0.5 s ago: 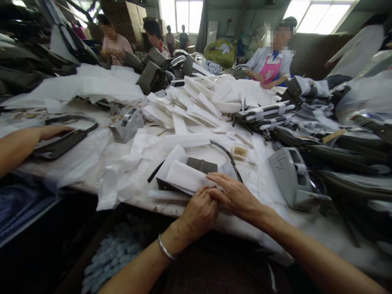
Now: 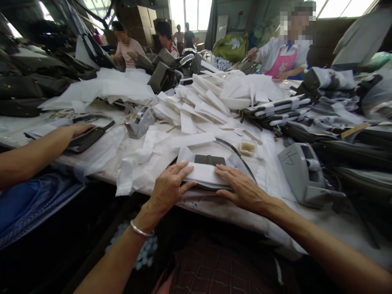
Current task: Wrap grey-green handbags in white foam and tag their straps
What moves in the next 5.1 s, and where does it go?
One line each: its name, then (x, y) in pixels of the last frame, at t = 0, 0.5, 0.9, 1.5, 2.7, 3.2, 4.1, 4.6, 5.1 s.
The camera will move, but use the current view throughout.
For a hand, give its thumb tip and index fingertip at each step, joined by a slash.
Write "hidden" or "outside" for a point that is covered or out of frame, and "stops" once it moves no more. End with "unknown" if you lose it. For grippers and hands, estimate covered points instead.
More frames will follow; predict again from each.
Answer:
grey-green handbag with white foam padding: (207, 170) (216, 175) (214, 176) (215, 173) (217, 174) (209, 176) (208, 175) (207, 176) (207, 179)
long translucent white foam strip: hidden hidden hidden hidden hidden hidden (279, 197) (283, 197) (232, 226)
left hand: (193, 183)/(193, 168) (189, 198)/(191, 181) (186, 198)/(192, 185) (179, 192)/(191, 183) (185, 195)/(198, 181) (182, 196)/(191, 188) stops
right hand: (217, 192)/(212, 172) (205, 194)/(197, 179) (195, 194)/(190, 181) (196, 191)/(190, 181) (198, 184)/(196, 180) (242, 150)/(240, 144) (287, 194)/(286, 195) (294, 194)/(294, 198) (230, 224)/(233, 231)

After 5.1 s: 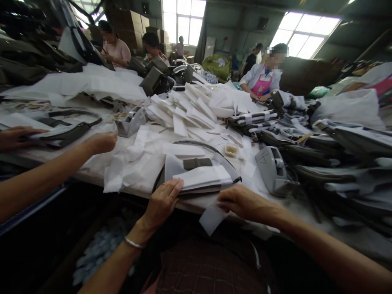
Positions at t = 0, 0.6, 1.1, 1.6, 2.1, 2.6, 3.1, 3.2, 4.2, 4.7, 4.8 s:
grey-green handbag with white foam padding: (199, 173) (198, 174) (199, 171) (198, 171) (202, 171) (197, 174) (195, 174) (197, 173) (198, 163) stops
long translucent white foam strip: (220, 211) (195, 218) (189, 206) (198, 215) (188, 208) (191, 186) (191, 183) (190, 182) (168, 186) (161, 191) (160, 190)
left hand: (175, 193)/(184, 182) (175, 193)/(182, 181) (173, 192)/(185, 181) (171, 192)/(185, 181) (170, 192)/(185, 181) (176, 192)/(185, 181) (176, 192)/(186, 182) (176, 193)/(185, 182) (161, 189)/(160, 175) (159, 192)/(154, 179) (159, 191)/(153, 177)
right hand: (219, 208)/(221, 214) (188, 174)/(193, 168) (199, 146)/(204, 144) (268, 136)/(265, 139) (227, 136)/(226, 136) (177, 146)/(177, 146) (182, 140)/(181, 134) (183, 144)/(182, 144) (231, 171)/(228, 176) unknown

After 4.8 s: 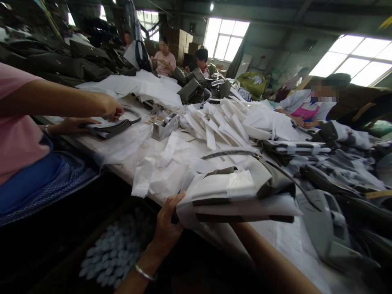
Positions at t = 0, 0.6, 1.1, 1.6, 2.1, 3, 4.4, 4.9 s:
grey-green handbag with white foam padding: (236, 192) (237, 199) (239, 201) stops
long translucent white foam strip: (187, 211) (218, 207) (215, 221) (213, 221) (213, 219) (217, 228) (223, 225) (220, 232)
left hand: (186, 212)/(184, 195) (202, 213)/(218, 204) (204, 216)/(221, 206) (205, 216)/(212, 197) (207, 217)/(218, 207) (210, 218)/(221, 208) (208, 214)/(217, 201) (210, 215)/(217, 208)

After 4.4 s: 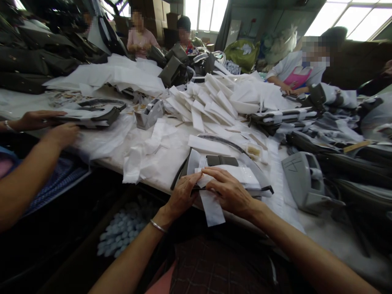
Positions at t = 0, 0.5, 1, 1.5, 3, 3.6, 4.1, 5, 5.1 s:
long translucent white foam strip: (208, 194) (206, 201) (202, 198) (202, 198) (205, 175) (206, 168) (205, 194) (205, 176) (204, 177)
left hand: (197, 188)/(202, 175) (199, 188)/(203, 181) (200, 189)/(204, 181) (199, 189)/(206, 186) (201, 176)/(201, 178) (203, 178)/(204, 175) (200, 192)/(205, 178) (193, 189)/(205, 183) (192, 189)/(205, 186)
right hand: (212, 189)/(206, 192) (212, 199)/(206, 201) (207, 186)/(202, 188) (212, 201)/(206, 202) (205, 169)/(207, 169) (211, 162)/(212, 162) (216, 181)/(207, 175) (211, 194)/(206, 196) (209, 198)/(205, 196)

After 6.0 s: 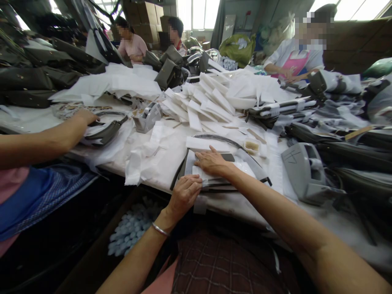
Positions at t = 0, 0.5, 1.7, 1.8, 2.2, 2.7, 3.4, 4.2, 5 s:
long translucent white foam strip: (201, 176) (202, 175) (202, 180) (202, 180) (204, 198) (199, 174) (200, 170) (202, 173) (202, 168)
left hand: (200, 187)/(203, 188) (199, 187)/(203, 188) (199, 187)/(203, 188) (199, 187)/(203, 188) (199, 188)/(204, 188) (201, 184)/(200, 188) (202, 179)/(200, 184) (200, 174)/(201, 172) (201, 174)/(204, 169)
right hand: (195, 163)/(196, 159) (199, 157)/(198, 157) (201, 233)/(202, 212) unknown

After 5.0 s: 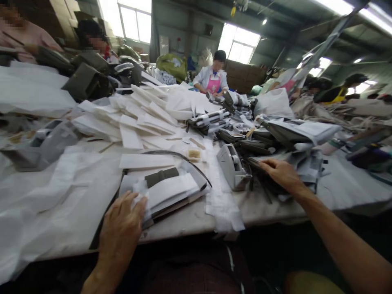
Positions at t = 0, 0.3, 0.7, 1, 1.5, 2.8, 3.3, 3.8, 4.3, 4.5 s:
grey-green handbag with white foam padding: (165, 189) (165, 188) (166, 188) (167, 188) (167, 187) (164, 188) (168, 189) (168, 187) (167, 201) (171, 201)
long translucent white foam strip: (142, 198) (142, 194) (142, 193) (143, 193) (139, 196) (142, 198) (144, 195) (146, 200) (145, 226) (147, 227)
flat white foam pad: (144, 161) (144, 161) (144, 161) (144, 161) (144, 161) (144, 161) (144, 161) (144, 161) (140, 170) (143, 171)
left hand: (140, 208)/(146, 199) (134, 210)/(147, 200) (134, 210)/(146, 200) (136, 212)/(147, 200) (141, 212)/(147, 200) (144, 212)/(149, 200) (139, 203)/(147, 193) (144, 201)/(154, 190) (125, 182)/(119, 174) (126, 180)/(126, 174)
right hand: (259, 163)/(258, 164) (247, 170)/(246, 171) (243, 164)/(245, 166) (254, 183)/(256, 186) (205, 197)/(210, 195) (142, 186)/(142, 184) (136, 178)/(143, 180) (135, 174)/(140, 178) (137, 181)/(145, 180) (151, 177)/(152, 167)

